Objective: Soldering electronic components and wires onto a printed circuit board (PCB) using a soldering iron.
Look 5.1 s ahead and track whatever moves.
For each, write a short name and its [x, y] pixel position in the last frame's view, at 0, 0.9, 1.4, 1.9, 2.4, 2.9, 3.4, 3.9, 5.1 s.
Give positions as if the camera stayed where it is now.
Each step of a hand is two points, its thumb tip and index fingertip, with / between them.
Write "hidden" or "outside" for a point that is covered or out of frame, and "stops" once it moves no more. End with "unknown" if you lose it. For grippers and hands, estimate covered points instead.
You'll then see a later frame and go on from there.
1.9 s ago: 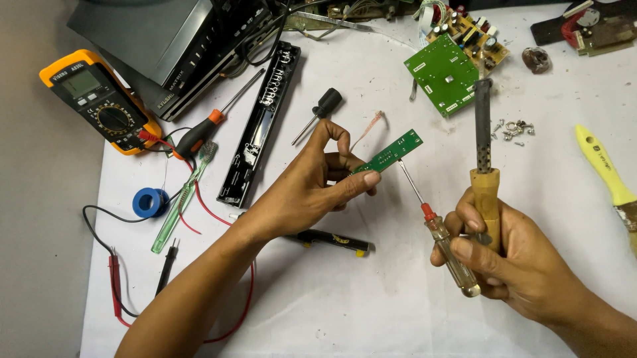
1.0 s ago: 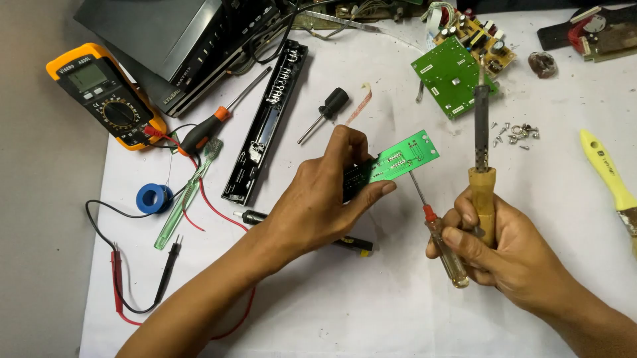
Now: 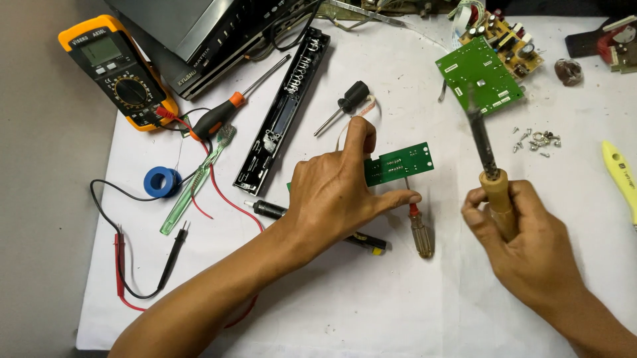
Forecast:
narrow green circuit board with ribbon cable: [372, 172] [382, 176] [392, 171] [407, 161] [397, 158] [385, 158] stops
wooden-handled soldering iron: [492, 171] [470, 176] [472, 171] [492, 160] [487, 159] [522, 154] [553, 165] [583, 104] [545, 139]
clear-handled screwdriver with red collar: [415, 216] [416, 221] [424, 216] [434, 208] [434, 199] stops
left hand: [419, 197]/[364, 148] [423, 201]/[380, 153] [418, 190]/[385, 165] [406, 175]/[414, 134] [373, 176]/[408, 125] [381, 172]/[376, 149] [387, 173]/[380, 148] stops
right hand: [471, 210]/[478, 199] [427, 239]/[456, 221] [429, 238]/[459, 219] [443, 224]/[473, 209] [444, 217]/[474, 204] [547, 188]/[568, 163] [619, 174]/[611, 161] outside/[629, 74] [619, 123]/[597, 120]

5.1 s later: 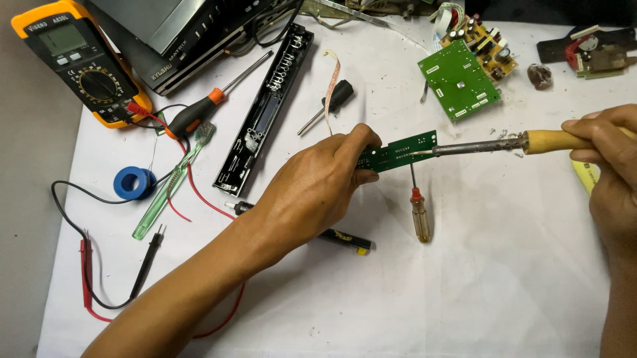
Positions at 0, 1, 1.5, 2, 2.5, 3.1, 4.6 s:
left hand: [372, 174]/[369, 148] [359, 173]/[372, 154] [362, 172]/[374, 152] [359, 173]/[373, 152] [346, 173]/[375, 155] [341, 174]/[371, 154] [372, 170]/[373, 157]
right hand: [588, 128]/[568, 124] [590, 135]/[579, 131] [581, 124]/[572, 119] [605, 116]/[583, 112] [600, 117]/[575, 110] [589, 118]/[572, 113] [597, 126]/[588, 116]

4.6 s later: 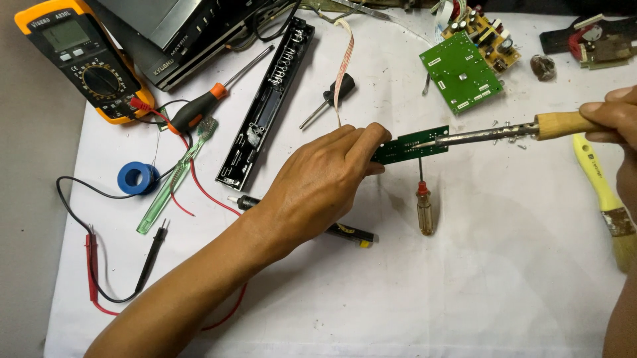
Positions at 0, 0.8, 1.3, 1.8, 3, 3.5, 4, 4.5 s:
wooden-handled soldering iron: [533, 127] [528, 130] [526, 132] hidden [551, 109] [468, 150] [488, 148] [489, 142]
clear-handled screwdriver with red collar: [423, 193] [423, 193] [423, 193] [423, 193] [423, 193] [429, 198] [453, 210] [458, 200]

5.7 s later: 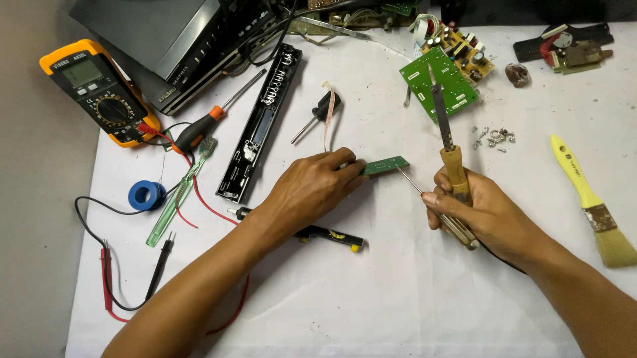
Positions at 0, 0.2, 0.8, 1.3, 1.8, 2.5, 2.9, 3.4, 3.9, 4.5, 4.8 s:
wooden-handled soldering iron: [449, 147] [448, 148] [444, 151] [439, 159] [435, 159] [446, 148] [449, 145] [460, 139] [443, 157] [429, 170] [435, 165]
clear-handled screwdriver with red collar: [434, 205] [432, 205] [431, 207] [426, 210] [424, 209] [433, 205] [431, 202] [438, 198] [418, 205] [409, 210] [405, 200]
left hand: [362, 179]/[359, 166] [362, 179]/[358, 165] [361, 178]/[359, 165] [360, 178]/[360, 165] [365, 179]/[363, 165] [368, 181]/[359, 173] [367, 177]/[359, 172] [368, 178]/[366, 163] [369, 174]/[366, 153] [373, 179]/[368, 153] [372, 173]/[362, 152]
right hand: [426, 196]/[447, 197] [426, 196]/[447, 197] [424, 201]/[445, 203] [421, 207]/[443, 207] [418, 202]/[441, 205] [424, 194]/[448, 196] [436, 195]/[448, 194] [439, 190]/[454, 189] [421, 200]/[443, 203] [409, 208]/[431, 209] [411, 204]/[435, 205]

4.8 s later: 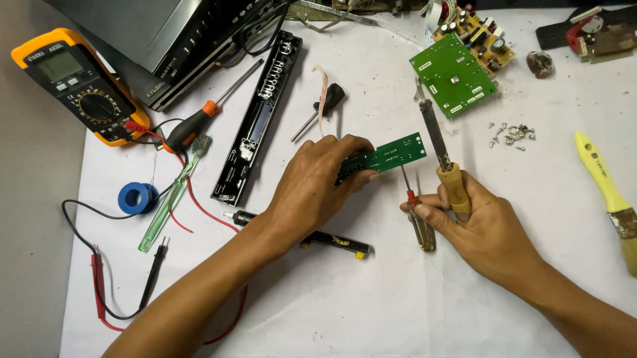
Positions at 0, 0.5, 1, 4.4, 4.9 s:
narrow green circuit board with ribbon cable: [365, 163] [366, 164] [369, 164] [379, 166] [382, 170]
wooden-handled soldering iron: [447, 166] [490, 137] [540, 131] hidden hidden
left hand: [378, 175]/[368, 152] [379, 174]/[367, 154] [380, 174]/[368, 157] [387, 174]/[377, 155] [389, 181]/[379, 160]
right hand: [420, 208]/[446, 209] [476, 180]/[491, 172] [583, 155]/[587, 142] unknown

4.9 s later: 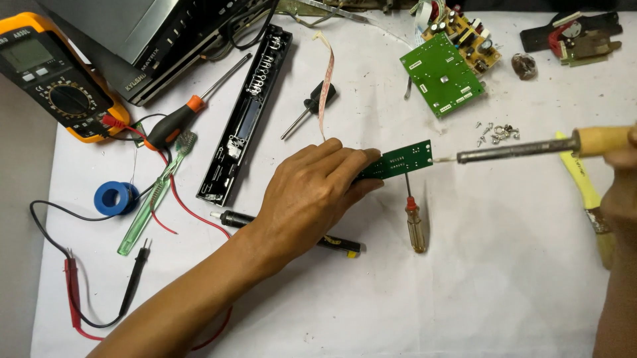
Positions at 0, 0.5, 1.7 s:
narrow green circuit board with ribbon cable: [376, 169] [379, 174] [387, 179]

